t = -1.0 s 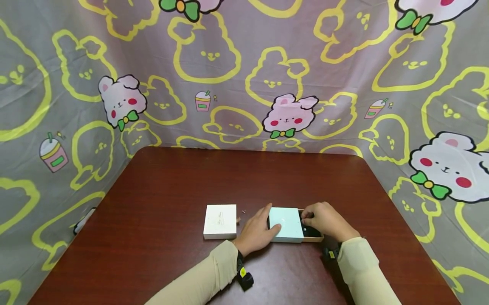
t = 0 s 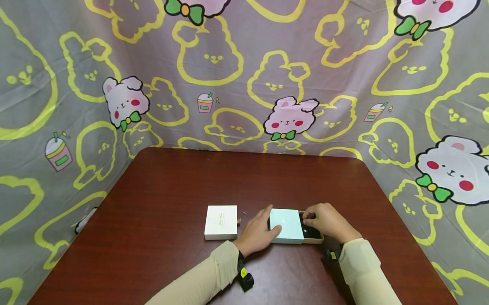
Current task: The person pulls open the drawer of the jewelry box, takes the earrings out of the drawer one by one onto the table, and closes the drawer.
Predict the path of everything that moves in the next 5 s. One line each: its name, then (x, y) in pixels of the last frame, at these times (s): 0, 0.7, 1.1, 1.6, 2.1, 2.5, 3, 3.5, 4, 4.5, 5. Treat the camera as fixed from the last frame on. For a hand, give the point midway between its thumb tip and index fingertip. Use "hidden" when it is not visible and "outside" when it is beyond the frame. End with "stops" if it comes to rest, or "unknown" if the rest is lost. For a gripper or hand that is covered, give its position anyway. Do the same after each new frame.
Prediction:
small pearl earring: (304, 220) (305, 220) (308, 218) (310, 216) (312, 216) (314, 215) (317, 216) stops
right hand: (304, 223) (305, 221) (307, 220) (310, 218) (312, 218) (313, 218) (317, 217) stops

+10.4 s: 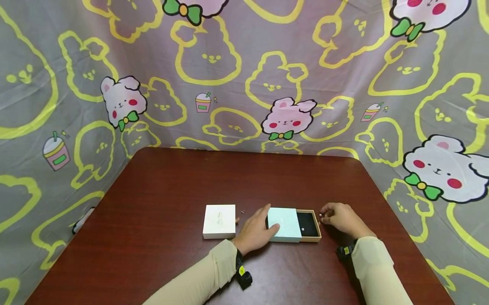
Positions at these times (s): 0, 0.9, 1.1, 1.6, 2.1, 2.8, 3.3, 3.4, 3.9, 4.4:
right hand: (322, 219) (323, 216) (322, 216) (320, 217) (317, 218) (315, 218) (311, 220) (311, 220) (309, 223) (306, 224)

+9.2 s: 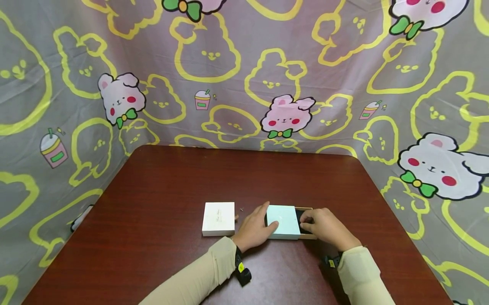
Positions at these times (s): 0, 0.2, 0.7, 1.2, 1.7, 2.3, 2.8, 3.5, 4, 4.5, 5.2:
small pearl earring: (301, 224) (301, 223) (302, 223) (302, 223) (302, 222) (307, 222) (310, 223) (314, 222) (317, 223) (319, 224) (322, 226)
right hand: (302, 225) (302, 225) (302, 226) (303, 225) (304, 225) (308, 225) (311, 225) (315, 225) (317, 226) (318, 227) (321, 228)

